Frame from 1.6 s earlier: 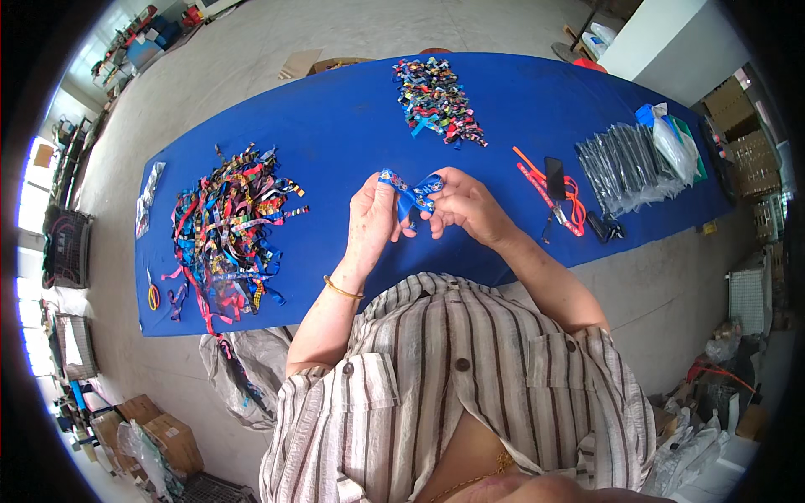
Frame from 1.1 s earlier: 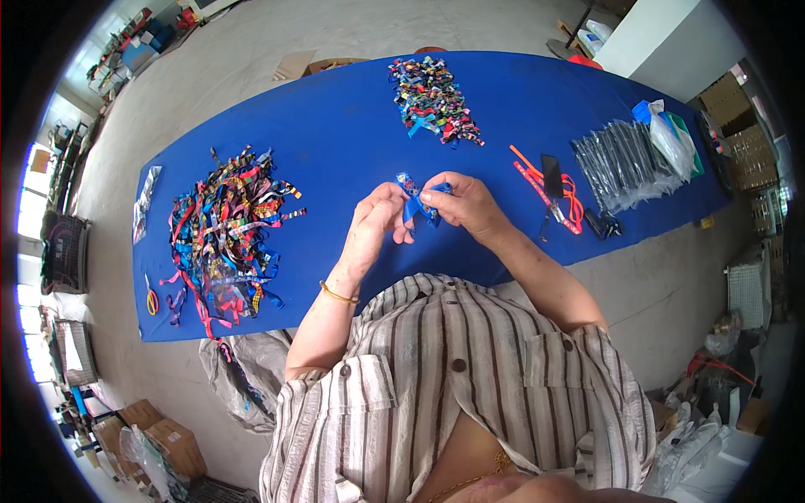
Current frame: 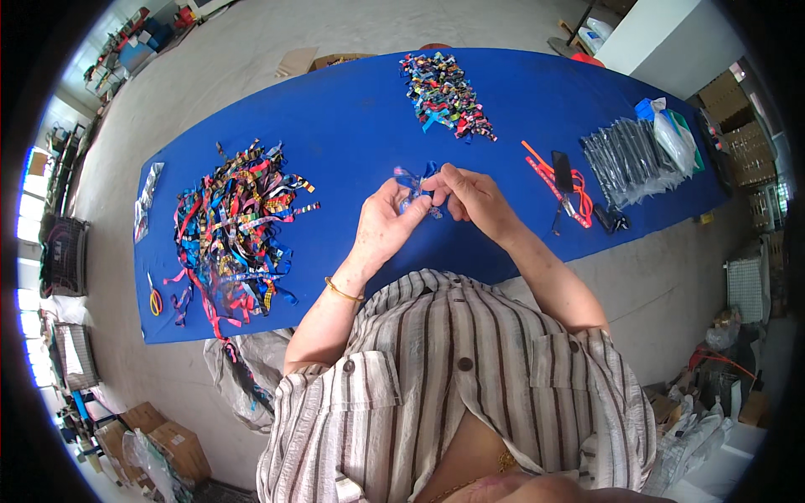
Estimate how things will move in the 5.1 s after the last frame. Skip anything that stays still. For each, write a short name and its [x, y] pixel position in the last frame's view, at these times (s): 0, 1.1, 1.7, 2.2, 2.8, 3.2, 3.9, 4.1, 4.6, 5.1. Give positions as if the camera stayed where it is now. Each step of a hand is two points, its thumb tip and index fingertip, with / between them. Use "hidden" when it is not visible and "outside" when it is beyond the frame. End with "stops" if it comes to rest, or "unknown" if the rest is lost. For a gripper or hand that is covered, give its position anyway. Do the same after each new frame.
blue patterned ribbon bow: [416, 190] [454, 195] [452, 196] [434, 198] [402, 192] [396, 195] [414, 202] [413, 198] [397, 191] [397, 198]
left hand: [424, 195]/[421, 188] [443, 197]/[449, 197] [410, 217]/[404, 196] [434, 198]/[433, 205] [401, 192]/[401, 201] [386, 188]/[393, 189] [415, 200]/[419, 200] [415, 198]/[419, 198] [393, 192]/[398, 194] [394, 200]/[398, 203]
right hand: [444, 169]/[431, 191] [458, 193]/[458, 189] [459, 195]/[457, 193] [443, 192]/[439, 186] [416, 211]/[419, 213] [421, 220]/[423, 224] [406, 187]/[406, 189] [403, 183]/[403, 185] [415, 178]/[403, 165] [404, 188]/[395, 188]

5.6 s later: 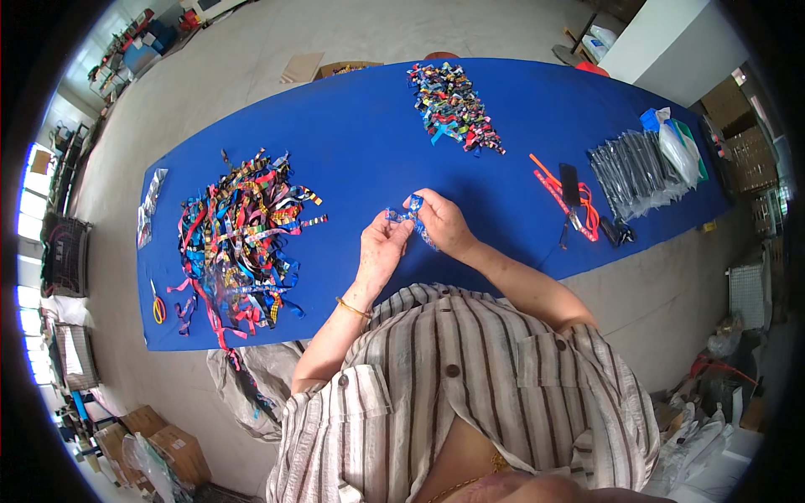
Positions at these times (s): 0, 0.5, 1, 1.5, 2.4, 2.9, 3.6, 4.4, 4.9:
blue patterned ribbon bow: [409, 215] [401, 215] [404, 210] [418, 210] [436, 217] [439, 226] [440, 219] stops
left hand: [410, 222]/[407, 227] [402, 219]/[400, 226] [388, 213]/[394, 219] [415, 216]/[415, 217] [434, 217]/[431, 221] [436, 227]/[428, 230] [424, 250]/[422, 227] [442, 241]/[439, 222] [442, 242]/[438, 221]
right hand: [417, 202]/[409, 200] [416, 202]/[414, 199] [421, 200]/[413, 201] [431, 202]/[426, 207] [440, 218]/[446, 220] [448, 237]/[454, 228] [459, 201]/[462, 202] [432, 210]/[435, 208] [445, 212]/[453, 209]

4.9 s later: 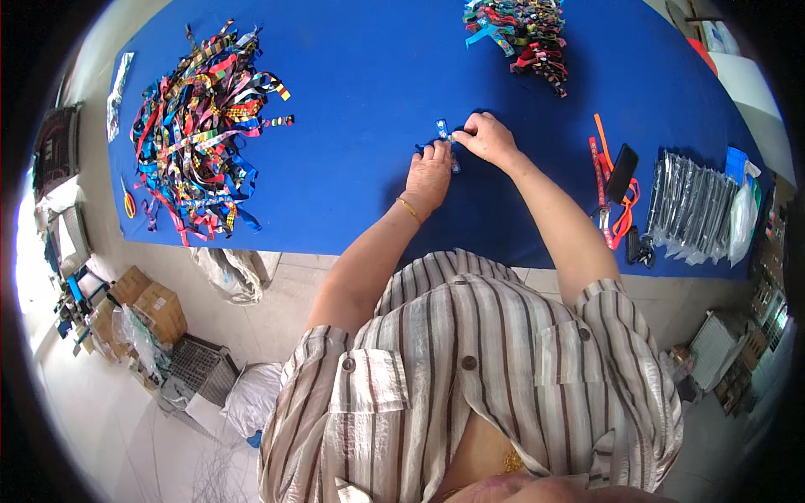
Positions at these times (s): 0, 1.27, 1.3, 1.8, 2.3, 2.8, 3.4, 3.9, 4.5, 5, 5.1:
blue patterned ribbon bow: [447, 140] [466, 118] [470, 113] [490, 56] [490, 37] [490, 36] [485, 43] [488, 45] [480, 36] stops
left hand: [440, 169]/[445, 141] [409, 163]/[397, 152] [407, 166]/[391, 153] [406, 170]/[388, 155] [406, 173]/[387, 159] stops
right hand: [456, 135]/[469, 132] [474, 117]/[479, 115] [479, 113]/[484, 111] [496, 56]/[500, 55] [497, 34]/[498, 33] [499, 35]/[500, 30] [479, 67]/[478, 55] [474, 69]/[474, 49] [489, 44]/[494, 38] [496, 31]/[496, 29] [500, 39]/[499, 32]

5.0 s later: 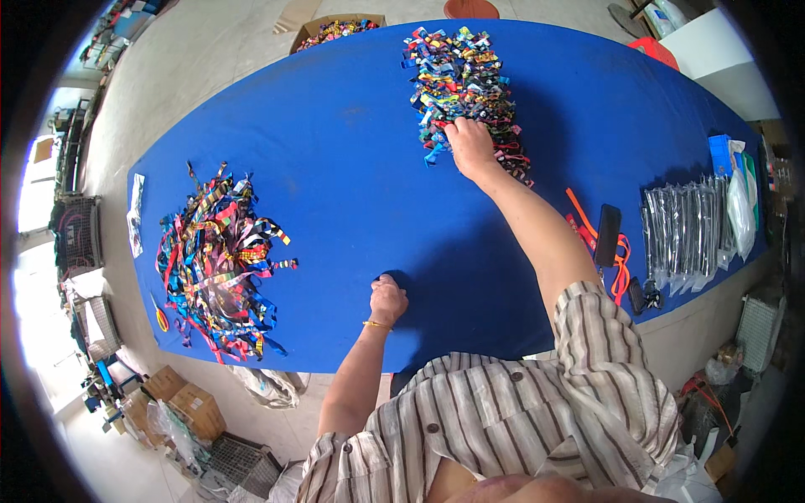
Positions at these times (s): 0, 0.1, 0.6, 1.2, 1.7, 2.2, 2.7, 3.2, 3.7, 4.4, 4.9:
blue patterned ribbon bow: [440, 147] [440, 147] [455, 159] [446, 153] [450, 153] [454, 154] [458, 154] [469, 160] hidden hidden hidden
left hand: [404, 292]/[385, 283] [403, 293]/[384, 283] [402, 293]/[384, 283] [402, 293]/[383, 283] [402, 294]/[383, 284] [401, 294]/[381, 284] [403, 292]/[383, 282] [404, 287]/[384, 275] [406, 283]/[393, 272] [347, 302]/[345, 300] [364, 288]/[364, 288]
right hand: [454, 137]/[453, 136] [459, 145]/[456, 138] [444, 182]/[447, 171] [451, 164]/[452, 151] [450, 144]/[451, 143] [449, 146]/[448, 142] [462, 167]/[465, 160] [492, 329]/[490, 302] [501, 339]/[496, 294] [495, 330]/[501, 280] [496, 325]/[511, 279]

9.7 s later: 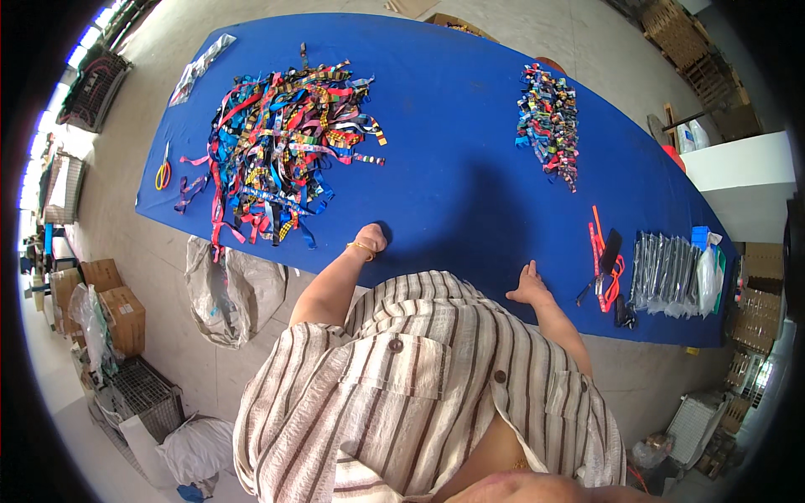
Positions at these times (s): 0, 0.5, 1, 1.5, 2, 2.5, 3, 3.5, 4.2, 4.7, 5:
yellow and red patterned ribbon: hidden hidden hidden [305, 149] [310, 153] [384, 188] [423, 224] [472, 237] [496, 210] [488, 196] [495, 201]
left hand: [384, 241]/[381, 247] [359, 202]/[356, 203] [274, 178]/[270, 176] [316, 167]/[312, 163] [328, 163]/[330, 165] [427, 239]/[435, 237] [445, 265]/[455, 269] [452, 224]/[459, 226] [478, 194]/[489, 175] [459, 169]/[463, 171] [477, 179]/[475, 180]

